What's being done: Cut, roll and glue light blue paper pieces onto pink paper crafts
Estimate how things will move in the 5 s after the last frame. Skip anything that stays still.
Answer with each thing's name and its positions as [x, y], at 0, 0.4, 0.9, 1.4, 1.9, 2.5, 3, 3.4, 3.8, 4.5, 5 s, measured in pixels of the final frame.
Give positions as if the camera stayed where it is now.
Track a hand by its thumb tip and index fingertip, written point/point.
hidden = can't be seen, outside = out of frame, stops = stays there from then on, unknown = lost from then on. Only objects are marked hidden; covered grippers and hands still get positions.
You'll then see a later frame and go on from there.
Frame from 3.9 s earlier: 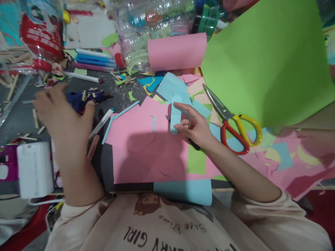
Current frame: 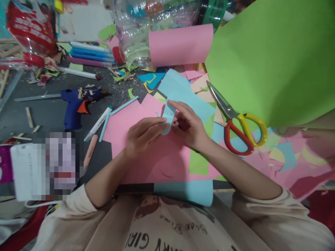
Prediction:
left hand: [162, 129]/[168, 129] [163, 128]/[168, 129] [163, 129]/[169, 128] [164, 129]/[169, 127] [163, 128]/[171, 126] [162, 129]/[172, 124] [165, 122]/[156, 107] [167, 122]/[159, 107] [171, 121]/[161, 111] [168, 120]/[162, 129] [169, 121]/[162, 129]
right hand: [171, 124]/[164, 102] [171, 124]/[163, 103] [172, 124]/[163, 103] [172, 124]/[162, 105] [172, 124]/[162, 104] [172, 124]/[163, 103] [173, 126]/[163, 104] [171, 123]/[171, 95] [171, 119]/[173, 125] [171, 120]/[176, 127] [171, 119]/[177, 125]

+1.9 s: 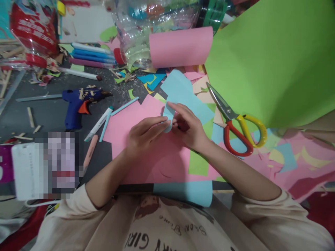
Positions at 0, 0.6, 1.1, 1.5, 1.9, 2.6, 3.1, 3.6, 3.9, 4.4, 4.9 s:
left hand: [163, 129]/[171, 126] [162, 130]/[172, 125] [165, 122]/[156, 108] [167, 122]/[159, 108] [171, 122]/[161, 112] [168, 120]/[162, 129] [169, 121]/[162, 130] [165, 122]/[162, 127] [165, 122]/[160, 128] [169, 121]/[160, 125] [171, 124]/[166, 120]
right hand: [172, 125]/[162, 105] [172, 125]/[163, 104] [173, 126]/[164, 105] [171, 124]/[172, 96] [171, 120]/[173, 126] [171, 121]/[176, 128] [171, 120]/[177, 126] [169, 121]/[175, 128] stops

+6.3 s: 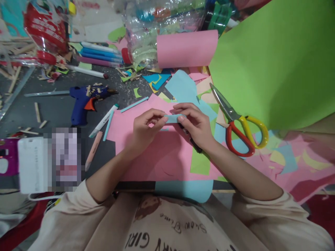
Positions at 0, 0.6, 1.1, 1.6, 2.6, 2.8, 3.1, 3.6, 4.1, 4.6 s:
rounded light blue paper strip: [172, 119] [172, 118] [169, 121] [172, 125] [171, 124] [172, 124] [171, 123] stops
small light blue paper piece: [171, 120] [171, 119] [169, 123] [172, 128] [171, 126] [171, 127] [171, 125] stops
left hand: [168, 117]/[164, 121] [165, 116]/[163, 119] [168, 116]/[162, 123] [174, 122]/[167, 128] [174, 120]/[168, 124] [176, 121]/[168, 125] [173, 120]/[167, 125] [174, 120]/[167, 125] [171, 117]/[165, 122] [174, 120]/[168, 125]
right hand: [176, 118]/[174, 122] [177, 115]/[174, 121] [168, 127]/[174, 132] [172, 122]/[174, 126] [171, 122]/[175, 127] [171, 122]/[174, 126] [172, 122]/[174, 125] [171, 121]/[172, 124] [174, 117]/[173, 122] [172, 120]/[173, 124]

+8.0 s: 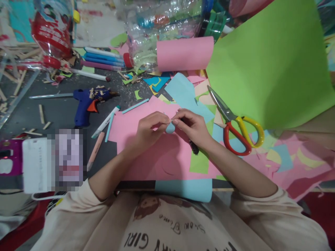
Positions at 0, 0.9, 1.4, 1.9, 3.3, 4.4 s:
left hand: [169, 123]/[169, 127] [174, 122]/[169, 123] [175, 124]/[170, 124] [175, 121]/[169, 124] [172, 122]/[174, 121] [171, 120]/[169, 120]

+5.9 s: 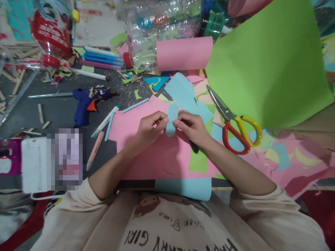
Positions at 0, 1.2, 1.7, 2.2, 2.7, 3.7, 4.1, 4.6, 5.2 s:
left hand: [168, 119]/[164, 126] [175, 129]/[169, 110] [169, 120]/[163, 103] [168, 119]/[163, 125] [166, 117]/[166, 114] [168, 122]/[167, 109] [171, 125]/[169, 110] [170, 123]/[169, 110] [168, 122]/[168, 107]
right hand: [171, 121]/[178, 129] [171, 123]/[175, 123] [170, 121]/[174, 119] [170, 120]/[174, 124] [170, 122]/[174, 128] [168, 127]/[178, 112] [173, 117]/[178, 107] [178, 113]/[179, 112] [178, 112]/[178, 107]

